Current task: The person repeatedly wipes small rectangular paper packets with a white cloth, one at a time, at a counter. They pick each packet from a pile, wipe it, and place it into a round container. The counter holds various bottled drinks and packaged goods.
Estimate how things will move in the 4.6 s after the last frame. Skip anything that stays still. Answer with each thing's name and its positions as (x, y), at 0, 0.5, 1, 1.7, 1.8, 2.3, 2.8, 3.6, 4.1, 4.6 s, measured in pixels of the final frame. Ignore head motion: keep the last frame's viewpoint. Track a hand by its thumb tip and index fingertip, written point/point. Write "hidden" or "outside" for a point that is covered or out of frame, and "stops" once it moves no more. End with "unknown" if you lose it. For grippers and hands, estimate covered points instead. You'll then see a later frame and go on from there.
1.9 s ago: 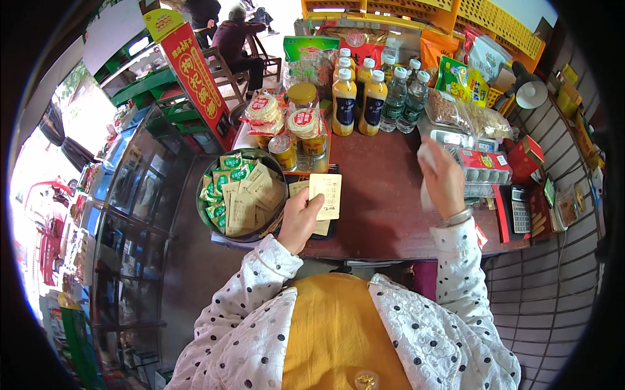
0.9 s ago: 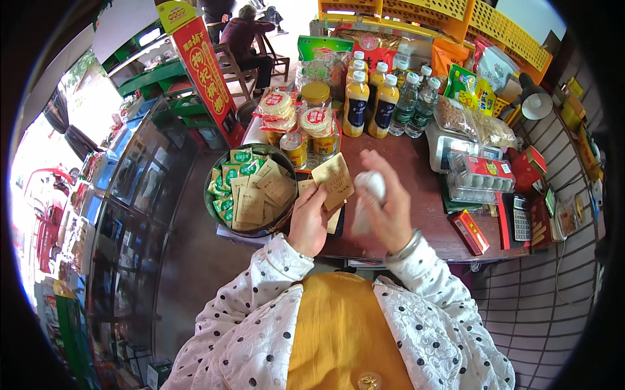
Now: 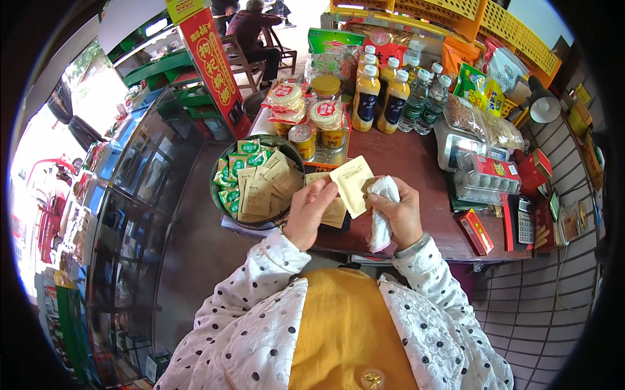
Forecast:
white cloth: (382, 212) (370, 213) (361, 224) (364, 226) (366, 226) (375, 226) (385, 228) (387, 217) (394, 216) (387, 199)
tan paper packet: (353, 185) (338, 187) (327, 207) (276, 196) (276, 196) (266, 198) stops
tan paper packet: hidden hidden hidden (322, 185) (322, 185) (322, 185) (321, 184) (327, 183) (376, 193) (350, 197)
left hand: (334, 185)/(342, 178) (335, 189)/(334, 183) (325, 203)/(322, 193) (273, 192)/(268, 183) (272, 194)/(268, 184) (316, 197)/(320, 183) (324, 192)/(322, 189) (339, 198)/(341, 190) (369, 224)/(364, 190) (349, 197)/(356, 184)
right hand: (370, 194)/(370, 184) (363, 189)/(360, 176) (350, 206)/(349, 190) (353, 209)/(352, 196) (355, 208)/(355, 196) (366, 209)/(367, 195) (379, 209)/(378, 197) (396, 194)/(387, 189) (386, 203)/(390, 182) (383, 186)/(396, 156)

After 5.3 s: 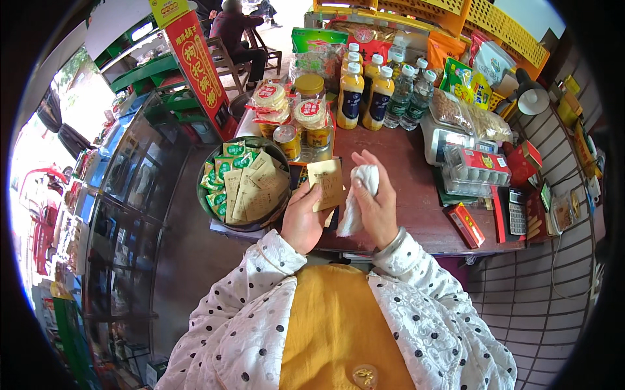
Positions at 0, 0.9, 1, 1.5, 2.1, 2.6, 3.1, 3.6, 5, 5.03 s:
white cloth: (358, 198) (345, 207) (351, 203) (337, 201) (348, 208) (351, 208) (371, 200) (364, 207) (358, 206) (359, 207)
tan paper packet: (325, 183) (327, 182) (336, 179) (318, 165) (334, 195) (326, 177) (329, 182) (339, 183) (297, 187) (284, 181)
left hand: (319, 186)/(329, 171) (318, 188)/(328, 175) (319, 190)/(325, 175) (320, 181)/(325, 171) (334, 211)/(343, 198) (322, 188)/(329, 178) (310, 192)/(324, 176) (322, 190)/(317, 168) (285, 193)/(287, 185) (273, 189)/(274, 181)
right hand: (355, 182)/(364, 153) (337, 189)/(346, 162) (344, 185)/(350, 164) (330, 206)/(334, 176) (339, 191)/(341, 169) (346, 192)/(354, 166) (372, 174)/(366, 163) (356, 187)/(359, 168) (349, 187)/(348, 172) (350, 188)/(349, 173)

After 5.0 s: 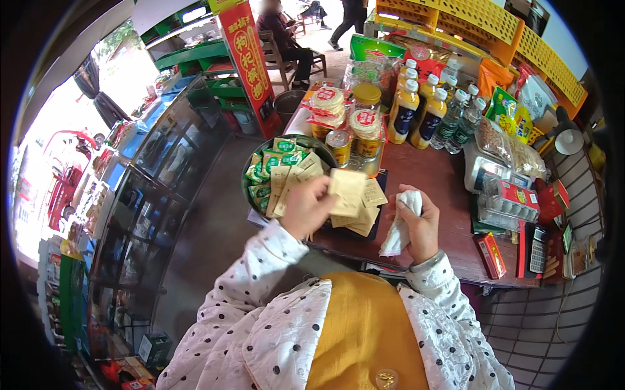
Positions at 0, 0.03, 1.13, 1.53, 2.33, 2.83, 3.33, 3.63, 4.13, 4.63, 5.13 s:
white cloth: (401, 221) (402, 222) (402, 232) (407, 230) (433, 233) (434, 229) (407, 218) (410, 222) (391, 218) (395, 230) (402, 227)
tan paper packet: (346, 193) (334, 186) (284, 204) stops
tan paper packet: (346, 210) (346, 210) (346, 210) (346, 210) (349, 206) (355, 202) (389, 211) (392, 212) (373, 220) (378, 219) (367, 212)
left hand: (334, 197)/(336, 189) (322, 191)/(324, 184) (272, 194)/(270, 188) (270, 197)/(267, 195) (346, 223)/(350, 205) (363, 216)/(367, 205) (386, 209)/(389, 205) (392, 218)/(393, 205) (373, 220)/(377, 219) (365, 226)/(389, 197) (358, 211)/(361, 202)
right hand: (396, 202)/(397, 187) (397, 203)/(398, 188) (400, 211)/(401, 198) (406, 211)/(407, 198) (450, 204)/(437, 200) (447, 202)/(437, 197) (406, 204)/(419, 179) (406, 205)/(411, 191) (390, 210)/(397, 188) (391, 203)/(387, 187) (394, 205)/(401, 174)

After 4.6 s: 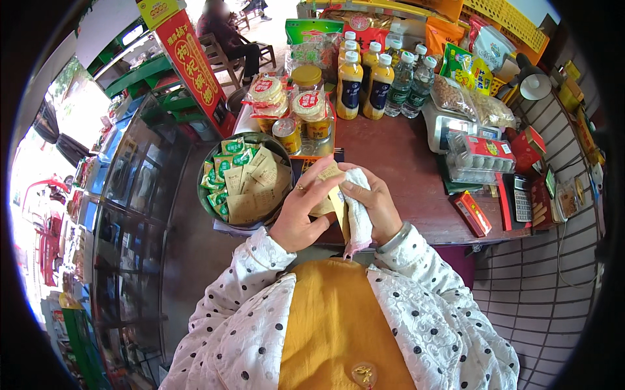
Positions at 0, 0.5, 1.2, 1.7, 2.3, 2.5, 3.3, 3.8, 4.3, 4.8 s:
white cloth: (357, 210) (363, 205) (357, 201) (355, 199) (365, 208) (367, 203) (368, 216) (374, 221) (371, 216) (379, 211)
tan paper packet: (336, 202) (324, 197) (324, 186) (324, 183) (337, 196) (331, 191) (268, 165) (262, 156) stops
left hand: (324, 213)/(341, 178) (314, 198)/(315, 188) (314, 191)/(316, 176) (312, 189)/(314, 176) (326, 193)/(329, 184) (328, 194)/(329, 186) (266, 173)/(264, 171) (263, 160)/(260, 162) (255, 154)/(242, 151) (340, 191)/(329, 178)
right hand: (346, 182)/(340, 166) (349, 185)/(351, 151) (347, 187)/(354, 155) (357, 177)/(362, 151) (353, 190)/(353, 173) (361, 181)/(358, 168) (357, 199)/(353, 186) (366, 203)/(363, 190) (370, 191)/(363, 185) (380, 190)/(378, 174)

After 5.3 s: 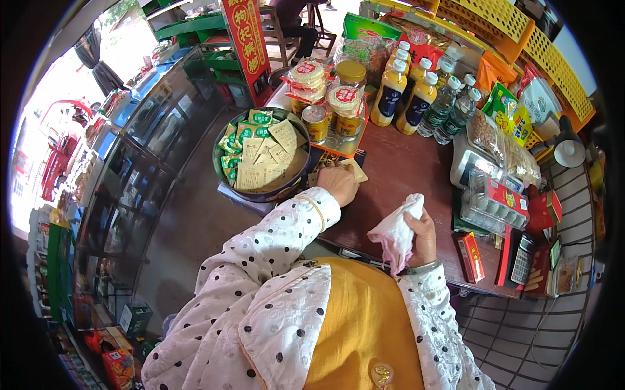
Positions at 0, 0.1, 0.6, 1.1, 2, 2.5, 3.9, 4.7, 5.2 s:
white cloth: (397, 231) (409, 230) (399, 197) (389, 207) (376, 202) (351, 197) (367, 214) (342, 221) (359, 212)
tan paper packet: (353, 171) (353, 168) (386, 178) (370, 192) (361, 206) (336, 201) (337, 183) (331, 186) (340, 204)
left hand: (356, 187)/(346, 175) (352, 182)/(346, 174) (375, 187)/(386, 179) (361, 196)/(373, 187) (367, 215)/(357, 175) (344, 207)/(353, 179) (334, 184)/(343, 168) (334, 188)/(339, 187) (345, 223)/(357, 212)
right hand: (405, 215)/(404, 205) (416, 209)/(410, 204) (399, 196)/(417, 171) (402, 182)/(404, 163) (373, 192)/(381, 168) (348, 200)/(369, 167) (365, 194)/(376, 171) (347, 225)/(345, 203) (355, 204)/(367, 169)

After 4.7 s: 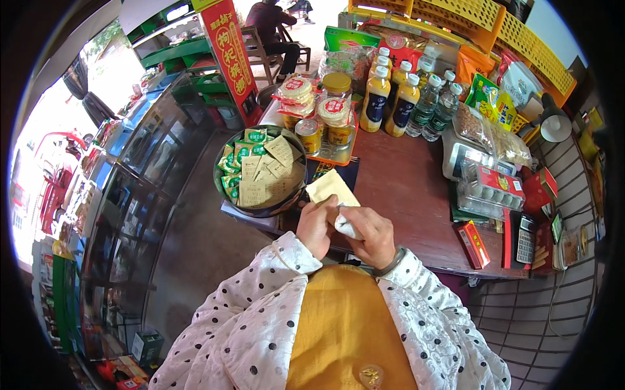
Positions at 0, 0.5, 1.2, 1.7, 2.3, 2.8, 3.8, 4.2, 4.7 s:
white cloth: (346, 224) (361, 214) (355, 225) (352, 228) (356, 233) (362, 231) stops
tan paper packet: (332, 192) (341, 209) (329, 201) (289, 199) (283, 164) (286, 176) (263, 185) stops
left hand: (334, 194)/(339, 193) (349, 227)/(359, 215) (325, 221)/(328, 185) (287, 200)/(288, 193) (286, 169)/(281, 170) (283, 179)/(274, 181) (271, 184)/(265, 167) (273, 158)/(268, 150) (282, 169)/(279, 159)
right hand: (351, 228)/(347, 206) (356, 207)/(364, 172) (343, 208)/(349, 186) (339, 210)/(345, 191) (346, 214)/(353, 194) (352, 212)/(359, 193) stops

